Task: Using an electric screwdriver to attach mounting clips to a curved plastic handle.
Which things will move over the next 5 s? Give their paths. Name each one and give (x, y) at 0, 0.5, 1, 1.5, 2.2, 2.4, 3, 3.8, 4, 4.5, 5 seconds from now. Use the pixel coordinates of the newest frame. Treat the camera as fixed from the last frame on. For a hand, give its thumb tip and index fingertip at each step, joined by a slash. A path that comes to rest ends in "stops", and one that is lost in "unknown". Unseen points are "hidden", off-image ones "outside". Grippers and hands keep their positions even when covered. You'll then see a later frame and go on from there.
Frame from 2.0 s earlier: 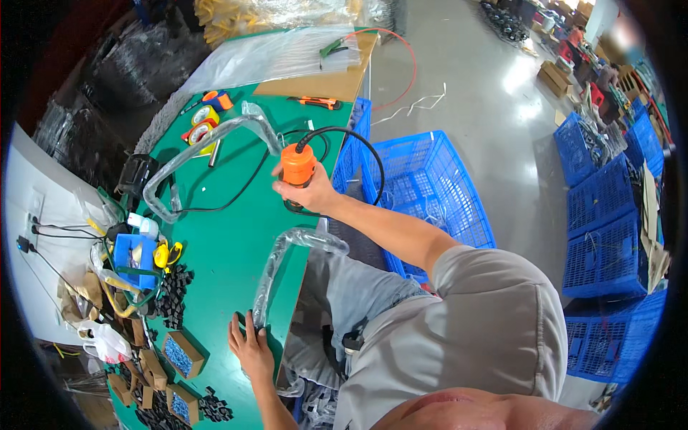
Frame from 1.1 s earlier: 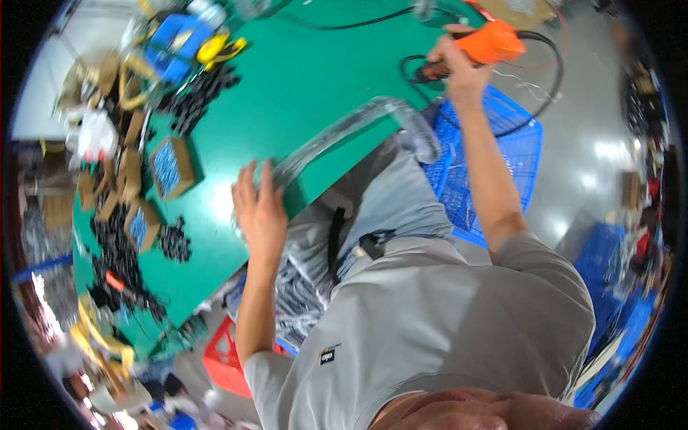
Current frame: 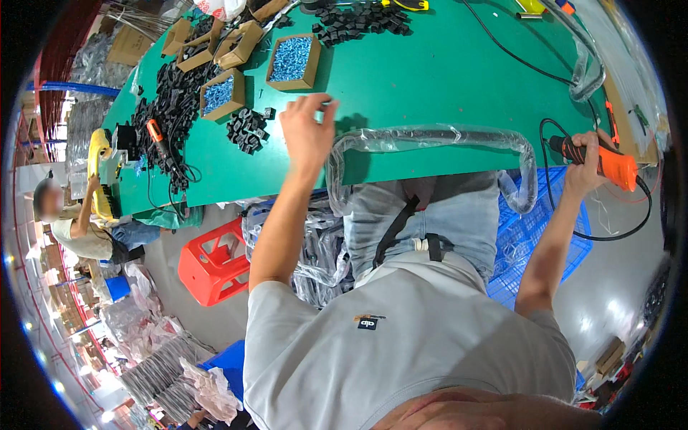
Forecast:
orange electric screwdriver: (597, 160) (594, 156) (592, 152) (591, 201) (574, 197) (565, 190) (573, 194) (550, 143) (525, 120) (497, 100) (495, 118)
small blue screw: hidden hidden (286, 58) (427, 162) (430, 171) (442, 172) (464, 170) hidden hidden hidden hidden
left hand: (334, 105)/(329, 101) (299, 73)/(289, 70) (291, 63)/(285, 59) (431, 163)/(425, 138) (439, 175)/(440, 150) (445, 175)/(448, 159) (271, 115)/(269, 100) (444, 143)/(443, 122) stops
right hand: (594, 137)/(595, 131) (586, 134)/(593, 126) (585, 132)/(593, 124) (616, 216)/(624, 171) (600, 215)/(608, 162) (598, 205)/(603, 157) (608, 197)/(609, 162) (531, 127)/(537, 96) (483, 105)/(496, 83) (457, 97)/(464, 75) (444, 121)/(449, 101)

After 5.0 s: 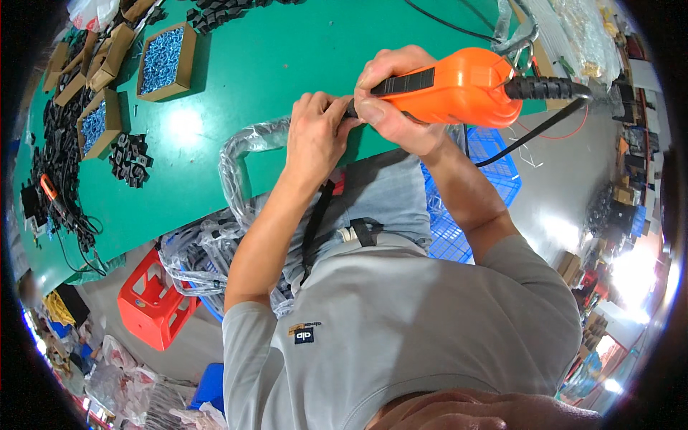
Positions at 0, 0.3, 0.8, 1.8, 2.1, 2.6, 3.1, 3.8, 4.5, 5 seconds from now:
orange electric screwdriver: (430, 94) (418, 77) (544, 185) (553, 213) (556, 216) (550, 204) (534, 170) (559, 176) (564, 210) (563, 226)
plastic-wrapped curved handle: (333, 114) (336, 111) (340, 105) (340, 105) (340, 105) (340, 105) (340, 105) (340, 105) (340, 105) (302, 103)
black mounting clip: hidden hidden hidden hidden hidden hidden hidden hidden (444, 105) (436, 173)
small blue screw: hidden hidden hidden (315, 104) (361, 141) (372, 140) (374, 132) (468, 126) (510, 154) (518, 177)
left hand: (353, 120)/(351, 98) (355, 118)/(350, 100) (279, 66)/(276, 55) (306, 105)/(307, 95) (350, 143)/(354, 132) (364, 146)/(363, 133) (366, 138)/(367, 130) (293, 3)/outside (422, 99)/(442, 93) (428, 169)/(444, 172)
right hand: (360, 104)/(367, 79) (358, 98)/(361, 70) (538, 184)/(560, 145) (580, 231)/(597, 189) (592, 245)/(615, 199) (588, 227)/(606, 186) (579, 180)/(586, 142) (593, 193)/(599, 173) (591, 224)/(599, 203) (578, 236)/(591, 216)

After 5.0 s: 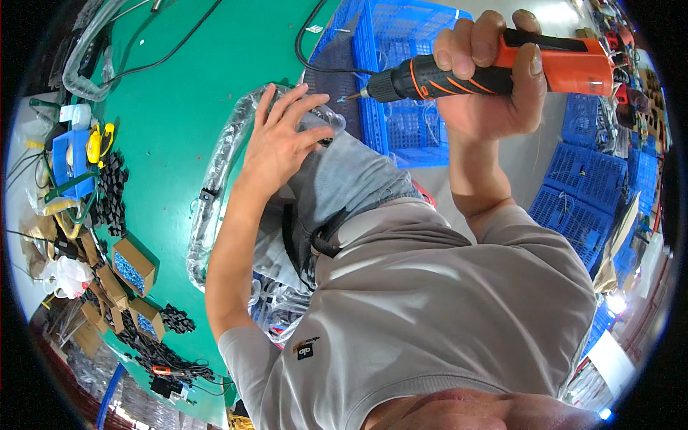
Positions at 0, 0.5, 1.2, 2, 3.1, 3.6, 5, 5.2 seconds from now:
orange electric screwdriver: (495, 71) (478, 78) (434, 100) (412, 136) (386, 121) (460, 75) (384, 166) (390, 140)
black mounting clip: (325, 140) (326, 117) (328, 117) (330, 116) hidden (321, 115) stops
left hand: (317, 143)/(330, 130) (322, 126)/(330, 107) (326, 127)/(335, 107) (327, 125)/(333, 109) (320, 125)/(328, 106) (302, 117)/(287, 90) (134, 271)/(128, 267) (170, 248)/(166, 239)
right hand: (539, 61)/(526, 12) (492, 80)/(476, 20) (373, 130)/(379, 81) (360, 173)/(362, 132) (343, 165)/(335, 135) (522, 103)/(504, 36) (429, 179)/(376, 122) (372, 197)/(317, 104)

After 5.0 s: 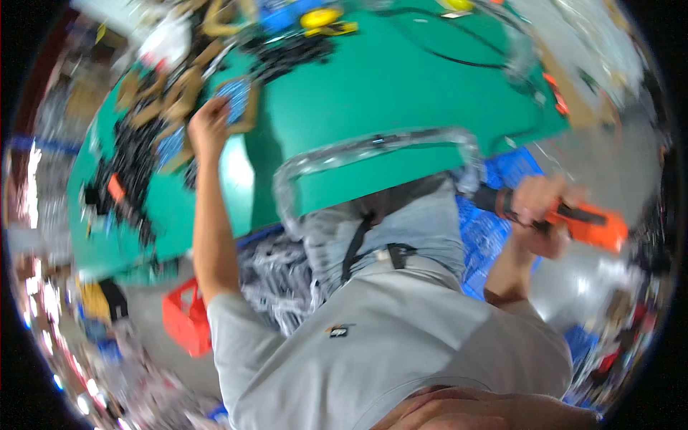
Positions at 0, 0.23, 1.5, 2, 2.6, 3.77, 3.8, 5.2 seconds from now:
orange electric screwdriver: (550, 213) (571, 200) (565, 201) (541, 188) (540, 187) (515, 183) (509, 184) (356, 240)
black mounting clip: hidden hidden hidden hidden (312, 70) (256, 171) (253, 175) (301, 237)
small blue screw: hidden hidden hidden (453, 190) (448, 191) (403, 206) (396, 209) (302, 261)
left hand: (226, 109)/(224, 101) (306, 134)/(307, 126) (412, 184)/(417, 184) (342, 86)/(330, 77) (320, 75)/(312, 67) (264, 167)/(258, 155) (261, 172)/(255, 160) (309, 237)/(295, 229)
right hand: (560, 228)/(562, 196) (557, 212)/(565, 176) (555, 206)/(557, 174) (577, 189)/(571, 166) (574, 190)/(569, 165) (569, 184)/(555, 141) (565, 184)/(550, 140) (394, 267)/(351, 212)

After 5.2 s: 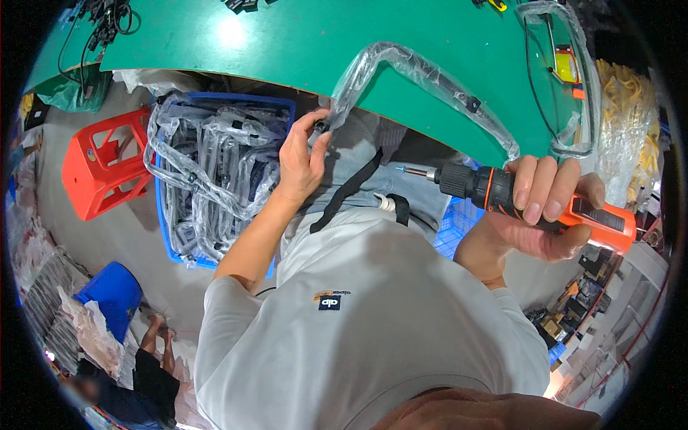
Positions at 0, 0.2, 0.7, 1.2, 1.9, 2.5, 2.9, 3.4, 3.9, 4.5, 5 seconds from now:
orange electric screwdriver: (537, 202) (535, 201) (484, 176) (422, 157) (390, 183) (371, 197) (460, 177) (559, 211) (558, 222) (568, 289) (611, 251)
plastic-wrapped curved handle: (451, 89) (451, 89) (447, 87) (449, 84) (460, 90) (462, 97) (455, 96) (456, 92) (458, 94) (436, 91) (270, 92)
black mounting clip: (499, 198) (499, 198) (499, 198) (499, 198) (499, 198) (499, 198) (499, 198) hidden hidden (493, 199) (525, 204)
black mounting clip: (319, 127) (318, 126) (344, 113) (349, 110) hidden hidden hidden (330, 99) (331, 100) hidden hidden
small blue screw: (400, 168) (395, 163) (342, 111) hidden hidden hidden hidden hidden hidden hidden hidden
left hand: (327, 133)/(321, 115) (326, 132)/(319, 113) (343, 122)/(340, 95) (348, 122)/(342, 93) (354, 124)/(345, 95) (356, 127)/(347, 100) (336, 118)/(321, 104) (345, 98)/(317, 112) (345, 105)/(313, 107) (458, 115)/(466, 101) (291, 105)/(285, 75)
right hand: (586, 248)/(600, 199) (582, 250)/(599, 194) (483, 212)/(514, 128) (366, 169)/(403, 115) (324, 187)/(337, 155) (331, 201)/(319, 173) (407, 193)/(445, 165) (559, 230)/(575, 202) (563, 243)/(580, 215) (580, 286)/(581, 276) (621, 256)/(620, 253)

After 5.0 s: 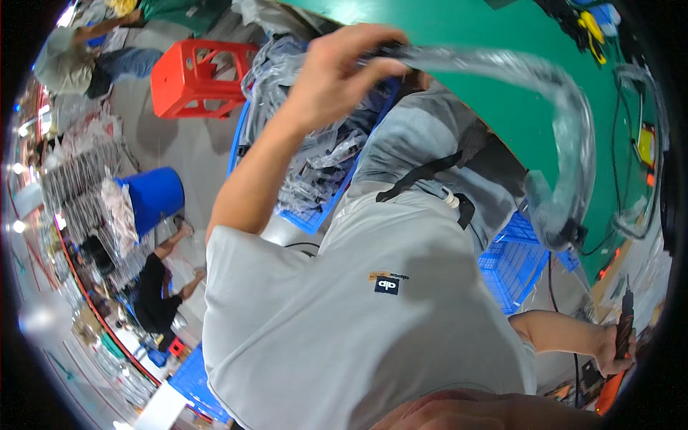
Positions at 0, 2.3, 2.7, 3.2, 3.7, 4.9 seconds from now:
orange electric screwdriver: (619, 355) hidden (634, 183) (624, 168) (601, 202) (589, 209)
plastic-wrapped curved handle: (382, 52) (226, 143) (226, 143) (226, 143) hidden hidden
left hand: (397, 67)/(399, 41) (268, 169)/(242, 171) (266, 169)/(239, 170) (267, 174)/(239, 176) (266, 158)/(258, 157) unknown

